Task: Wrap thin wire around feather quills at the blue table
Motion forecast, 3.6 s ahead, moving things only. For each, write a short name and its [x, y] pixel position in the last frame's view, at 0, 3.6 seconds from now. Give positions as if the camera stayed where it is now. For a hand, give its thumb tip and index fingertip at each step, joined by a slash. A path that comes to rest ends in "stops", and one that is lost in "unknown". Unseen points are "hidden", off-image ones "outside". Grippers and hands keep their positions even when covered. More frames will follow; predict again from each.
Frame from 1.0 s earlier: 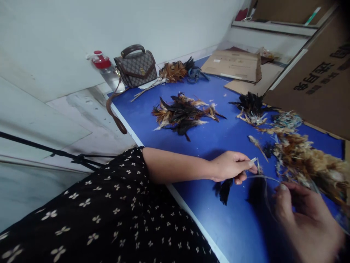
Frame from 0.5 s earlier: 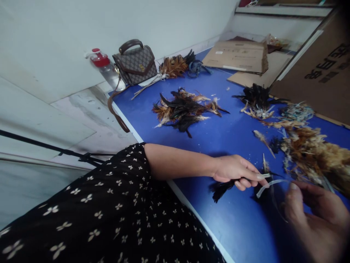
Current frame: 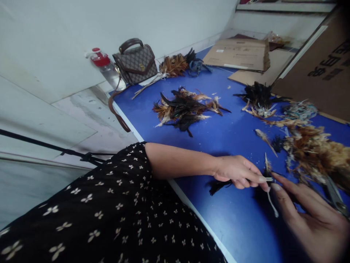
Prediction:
thin pale wire: [271, 199] [266, 172]
left hand: [281, 193]/[266, 191] [276, 178]/[261, 174]
right hand: [274, 193]/[276, 179] [272, 187]/[283, 170]

